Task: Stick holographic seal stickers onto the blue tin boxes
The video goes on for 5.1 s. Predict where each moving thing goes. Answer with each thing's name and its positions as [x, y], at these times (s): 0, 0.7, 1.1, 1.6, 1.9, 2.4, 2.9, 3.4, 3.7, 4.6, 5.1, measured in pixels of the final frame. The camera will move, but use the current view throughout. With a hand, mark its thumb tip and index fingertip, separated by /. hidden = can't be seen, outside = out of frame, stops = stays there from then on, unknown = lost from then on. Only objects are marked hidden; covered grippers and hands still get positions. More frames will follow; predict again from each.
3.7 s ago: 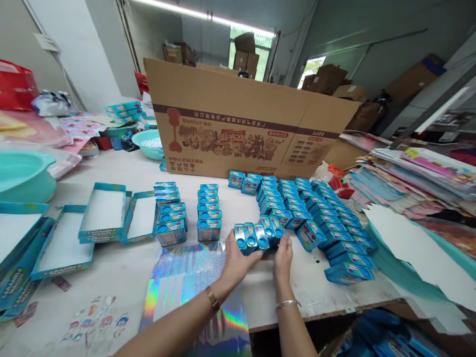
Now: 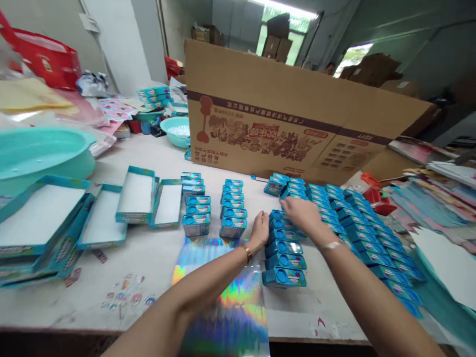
holographic sticker sheet: [219, 297] [213, 330] [214, 331] [210, 331] [205, 334] [204, 333] [209, 321] [208, 318] [205, 320] [202, 326] [206, 328]
left hand: [271, 213]/[271, 215] [204, 315]/[207, 257] [205, 304]/[211, 262] [207, 268]/[209, 263] [207, 268]/[209, 265] [199, 312]/[211, 263] [202, 292]/[213, 254] [204, 286]/[210, 258] [204, 287]/[210, 258] [204, 295]/[210, 259] [201, 299]/[209, 260]
right hand: [288, 206]/[290, 209] [219, 321]/[228, 277] [215, 298]/[223, 252] [212, 268]/[209, 260] [209, 274]/[205, 266] [205, 286]/[209, 262] [211, 272]/[216, 245] [211, 275]/[207, 261] [209, 276]/[209, 258] [204, 281]/[209, 259] [211, 277]/[214, 261]

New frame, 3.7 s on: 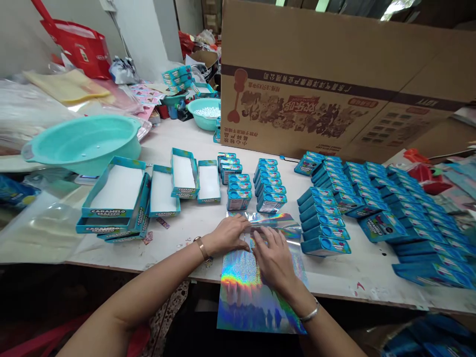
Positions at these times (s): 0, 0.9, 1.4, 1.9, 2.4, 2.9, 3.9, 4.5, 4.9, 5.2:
holographic sticker sheet: [261, 273] [260, 275] [262, 278] [262, 277] [260, 278] [260, 277] [262, 280] [270, 283] stops
blue tin box: [271, 203] [271, 203] [271, 203] [271, 203] [271, 203] [271, 203] [271, 203] [271, 203] [277, 219] [283, 213]
holographic seal sticker: hidden hidden hidden hidden hidden hidden hidden [260, 239] [265, 236] [285, 229]
left hand: [250, 251]/[252, 229] [252, 257]/[251, 229] [248, 260]/[251, 231] [248, 260]/[250, 230] [248, 259]/[249, 231] [251, 259]/[251, 231] [251, 259]/[249, 232] [249, 260]/[254, 222] [268, 226]/[277, 213] [273, 216]/[272, 210]
right hand: [255, 242]/[252, 228] [251, 246]/[252, 229] [257, 243]/[257, 230] [262, 242]/[263, 228] [265, 243]/[263, 234] [283, 257]/[274, 260] [258, 248]/[251, 237] [269, 243]/[261, 238] [274, 233]/[267, 231] [298, 241]/[289, 238]

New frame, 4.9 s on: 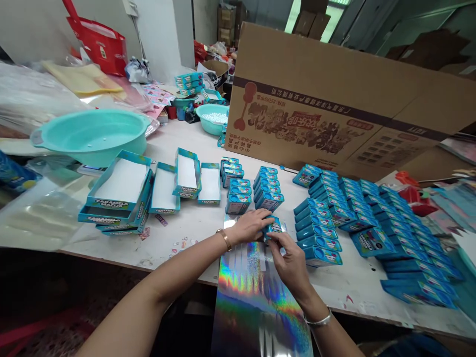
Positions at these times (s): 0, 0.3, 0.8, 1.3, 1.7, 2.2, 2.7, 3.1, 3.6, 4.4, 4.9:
holographic sticker sheet: [260, 293] [260, 293] [260, 293] [260, 293] [260, 293] [260, 293] [261, 290] [263, 292] [260, 281] [259, 286] [262, 288]
blue tin box: [274, 226] [281, 220] [271, 211] stops
holographic seal sticker: [262, 241] [282, 235] [280, 245] [272, 214] [271, 203] [269, 208] hidden hidden hidden hidden hidden
left hand: [265, 233]/[274, 221] [270, 223]/[269, 217] [258, 220]/[256, 222] [270, 212]/[264, 225] [263, 204]/[263, 215] [261, 205]/[262, 210] [250, 269]/[250, 231] [250, 261]/[250, 236] [248, 250]/[250, 234] [246, 251]/[248, 236] [245, 258]/[247, 237]
right hand: [271, 238]/[264, 236] [294, 248]/[286, 244] [295, 243]/[296, 237] [278, 211]/[279, 207] [278, 202]/[277, 198] [277, 205]/[277, 193] [261, 248]/[255, 232] [253, 262]/[254, 230] [254, 247]/[246, 233] [251, 245]/[249, 245] [260, 256]/[259, 263]

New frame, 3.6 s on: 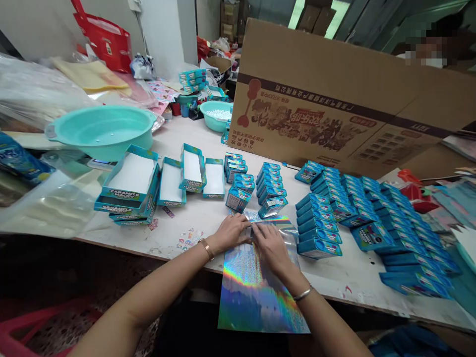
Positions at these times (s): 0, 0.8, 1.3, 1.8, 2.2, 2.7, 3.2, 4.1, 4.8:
holographic seal sticker: hidden hidden hidden [262, 225] [234, 196] [234, 190] [236, 193] stops
holographic seal sticker: hidden hidden [257, 251] [266, 241] [241, 210] [245, 209] [243, 210] [238, 177] [239, 184]
left hand: [251, 241]/[253, 227] [249, 242]/[251, 228] [248, 249]/[250, 230] [248, 235]/[257, 223] [227, 194]/[224, 208] [225, 187]/[222, 195] [229, 192]/[222, 200] [236, 177]/[230, 185] [232, 184]/[229, 190]
right hand: [256, 239]/[249, 225] [254, 237]/[252, 237] [263, 247]/[262, 253] [271, 224]/[277, 235] [238, 192]/[249, 203] [240, 192]/[244, 197] [239, 191]/[248, 189] [242, 174]/[248, 172] [246, 182]/[246, 175]

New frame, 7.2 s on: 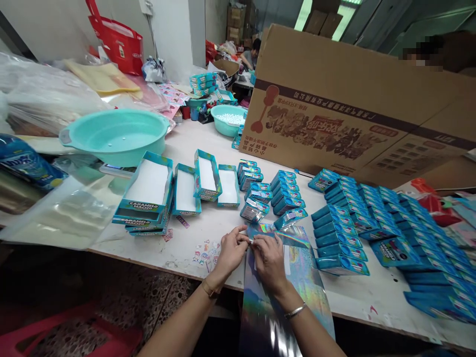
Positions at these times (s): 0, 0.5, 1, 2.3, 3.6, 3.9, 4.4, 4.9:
holographic sticker sheet: [284, 293] [285, 290] [277, 277] [277, 277] [279, 291] [276, 289] [274, 288] [271, 286]
holographic seal sticker: hidden [264, 268] [269, 211] [260, 187] hidden hidden hidden hidden
right hand: [256, 245]/[250, 245] [274, 258]/[269, 263] [278, 204]/[283, 199] [283, 187]/[277, 176] [288, 261]/[287, 244] [290, 262]/[287, 248] [294, 258]/[287, 251] [294, 250]/[287, 241]

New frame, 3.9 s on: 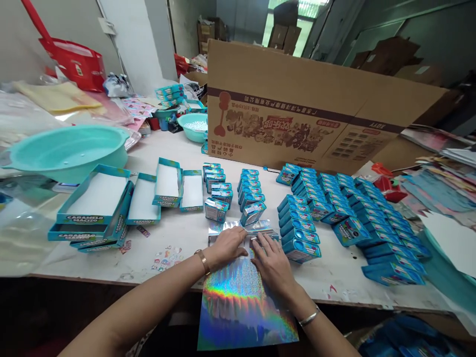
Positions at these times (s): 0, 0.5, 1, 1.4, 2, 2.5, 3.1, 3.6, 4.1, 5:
holographic sticker sheet: [245, 286] [245, 285] [245, 285] [245, 284] [247, 272] stops
holographic seal sticker: hidden hidden hidden hidden [252, 227] [248, 209] [251, 177] [249, 165] [245, 169] [251, 172]
holographic seal sticker: hidden hidden hidden hidden [262, 242] [261, 219] [271, 197] [270, 180] [267, 178] [270, 182]
left hand: [247, 254]/[246, 240] [247, 254]/[246, 241] [247, 256]/[246, 240] [247, 256]/[246, 240] [254, 276]/[250, 224] [243, 210]/[241, 222] [241, 181]/[242, 188] [243, 168]/[242, 174] [238, 171]/[242, 169] [240, 175]/[242, 174]
right hand: [254, 256]/[251, 242] [256, 251]/[250, 245] [256, 244]/[249, 236] [256, 241]/[254, 244] [259, 222]/[263, 232] [256, 198]/[260, 205] [262, 177]/[259, 181] [251, 166]/[257, 172] [249, 170]/[253, 173] [250, 171]/[261, 172]

